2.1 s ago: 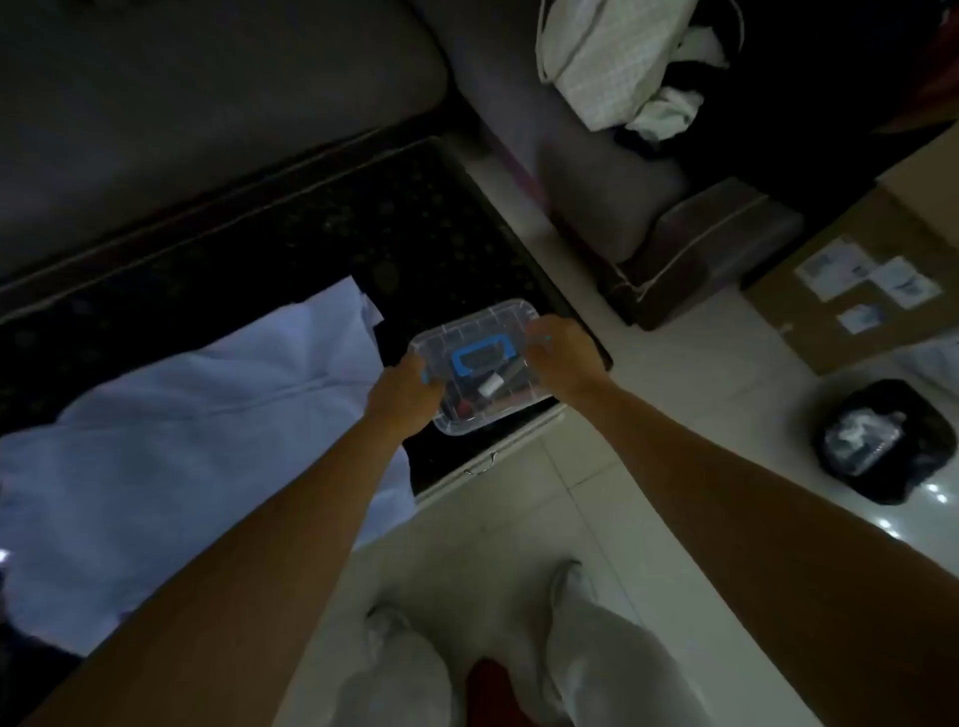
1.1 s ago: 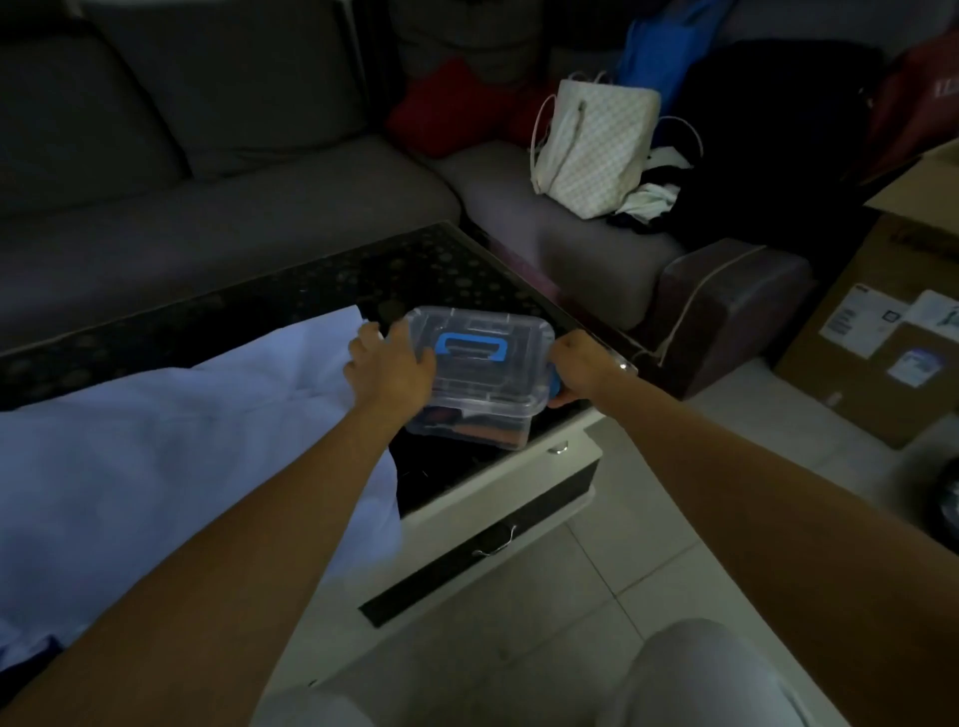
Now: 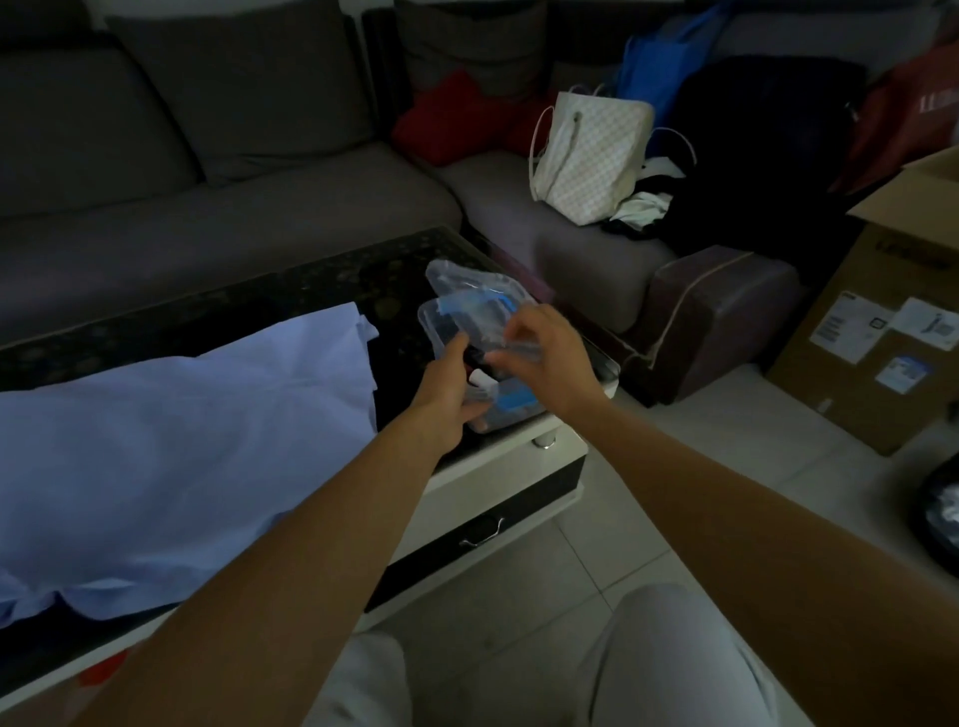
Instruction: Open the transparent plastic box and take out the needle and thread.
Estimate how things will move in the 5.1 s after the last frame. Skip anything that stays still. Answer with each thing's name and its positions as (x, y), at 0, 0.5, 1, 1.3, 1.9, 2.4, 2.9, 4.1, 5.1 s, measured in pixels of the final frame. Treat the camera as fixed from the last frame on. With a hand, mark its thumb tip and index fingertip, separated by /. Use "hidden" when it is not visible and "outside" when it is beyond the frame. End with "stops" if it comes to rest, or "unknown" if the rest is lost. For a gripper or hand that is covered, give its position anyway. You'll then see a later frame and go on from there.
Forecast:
clear plastic box with blue latches: (479, 367) (504, 342) (496, 352) (504, 338) (507, 348) (514, 353) (513, 352) (522, 350) (522, 350)
clear lid with blue handle: (484, 312) (643, 284) (482, 285) (372, 365) (426, 407) (414, 404) stops
spool of white thread: (482, 382) (488, 376) (494, 369) (494, 369) (494, 369) (503, 379) (499, 338) (357, 376) (371, 410)
thin sewing needle: hidden hidden hidden hidden hidden hidden hidden (409, 339) (414, 385)
left hand: (465, 335)/(479, 352) (502, 348)/(474, 351) (444, 315)/(449, 322) (332, 393)/(303, 381) (406, 369)/(396, 365) (472, 341)/(470, 358) (462, 306)/(443, 305) (339, 370)/(343, 376) (362, 410)/(359, 411)
right hand: (487, 354)/(508, 345) (660, 310)/(674, 307) (522, 313)/(510, 314) (476, 375)/(485, 344) (502, 366)/(496, 380) (501, 385)/(505, 393) (503, 342)/(502, 340) (418, 347)/(409, 354) (418, 388)/(417, 395)

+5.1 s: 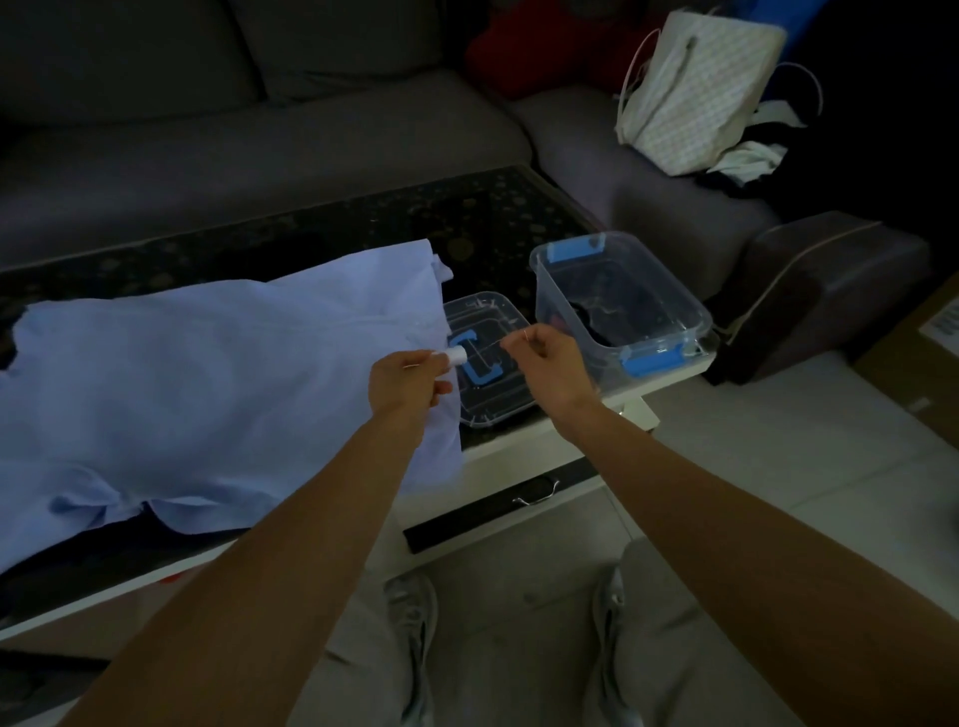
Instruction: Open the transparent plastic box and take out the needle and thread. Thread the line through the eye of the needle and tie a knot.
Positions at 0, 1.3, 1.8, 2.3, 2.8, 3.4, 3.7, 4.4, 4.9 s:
spool of white thread: (453, 357) hidden (481, 372) (480, 371) (480, 371) (480, 371) (477, 371) (489, 408) (489, 408)
thin sewing needle: (503, 336) hidden hidden hidden hidden hidden hidden hidden (469, 356)
left hand: (442, 356)/(437, 357) (497, 392)/(498, 376) (473, 398)/(467, 387) (459, 381)/(452, 381) (478, 392)/(478, 378) (471, 386)/(474, 388) (464, 386)/(468, 388) (457, 386)/(460, 391) (467, 397)/(472, 399)
right hand: (508, 339)/(506, 347) (512, 386)/(513, 391) (495, 389)/(495, 390) (499, 373)/(499, 379) (492, 365)/(489, 372) (513, 346)/(511, 343) (492, 365)/(476, 353) (472, 383)/(470, 384) (474, 362)/(474, 360)

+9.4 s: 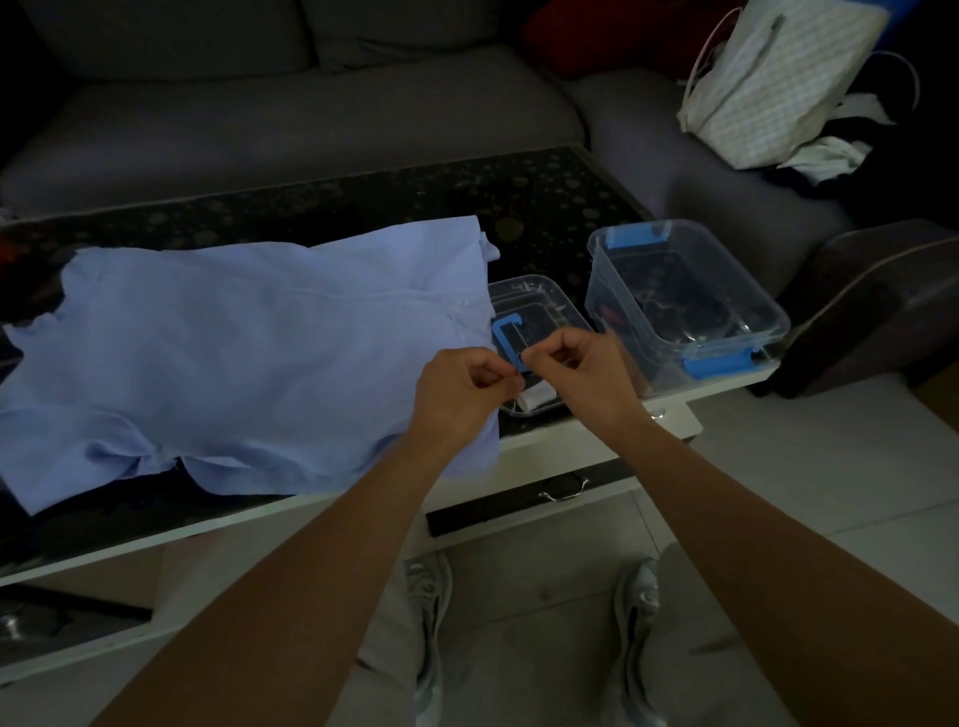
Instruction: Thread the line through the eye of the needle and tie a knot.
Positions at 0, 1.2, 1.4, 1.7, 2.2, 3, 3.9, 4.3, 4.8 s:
left hand: (521, 382)/(519, 376) (522, 383)/(522, 378) (521, 382)/(521, 377) (522, 381)/(522, 377) (524, 374)/(522, 374) (504, 353)/(508, 357) (533, 382)/(534, 372) (497, 348)/(495, 343) (506, 348)/(510, 347)

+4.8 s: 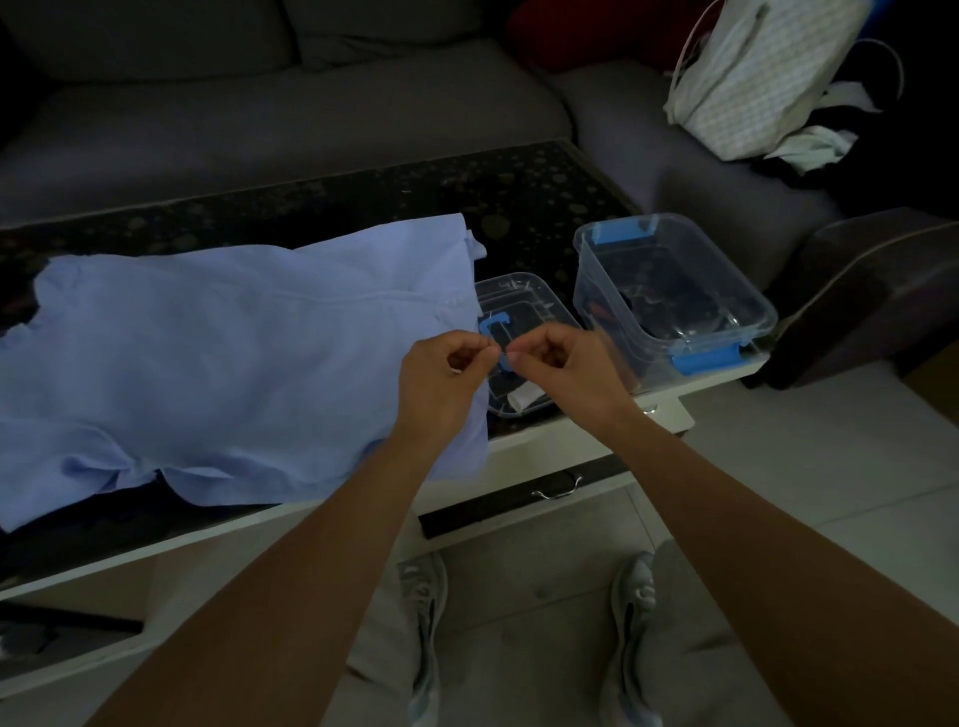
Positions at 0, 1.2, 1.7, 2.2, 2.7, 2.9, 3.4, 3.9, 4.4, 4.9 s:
left hand: (492, 348)/(497, 347) (517, 372)/(523, 365) (513, 374)/(515, 366) (514, 375)/(518, 365) (514, 375)/(519, 368) (516, 374)/(522, 366) stops
right hand: (510, 359)/(511, 356) (518, 345)/(518, 336) stops

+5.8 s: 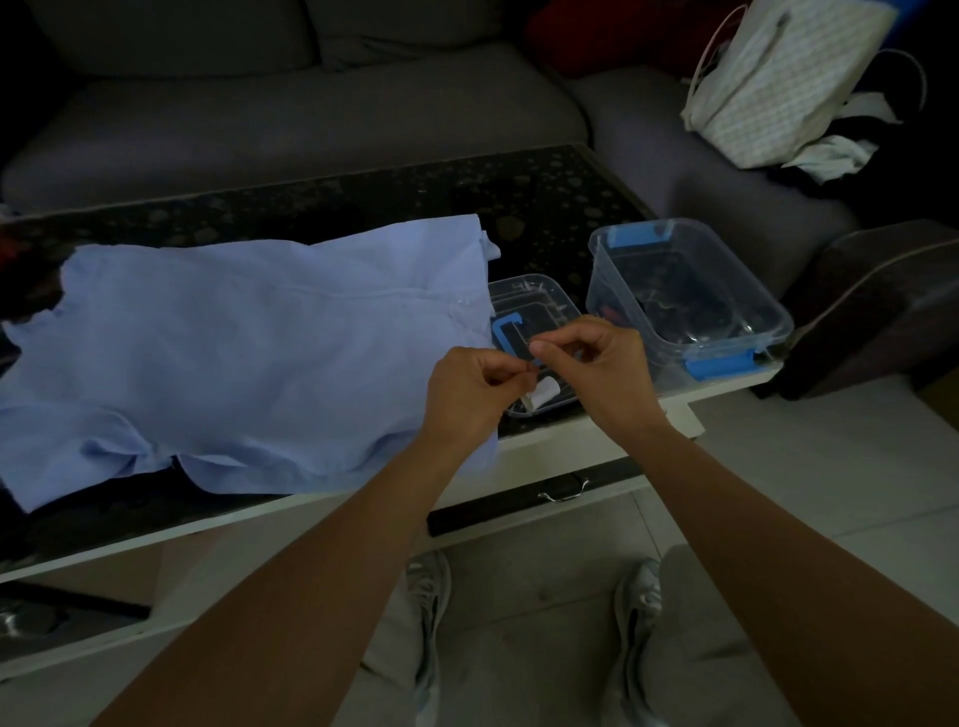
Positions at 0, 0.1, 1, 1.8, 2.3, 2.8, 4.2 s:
left hand: (533, 378)/(539, 364) (532, 376)/(539, 366) (535, 378)/(540, 366) (534, 378)/(538, 371) (535, 377)/(538, 366) (529, 365)/(532, 356) (516, 335)/(519, 344)

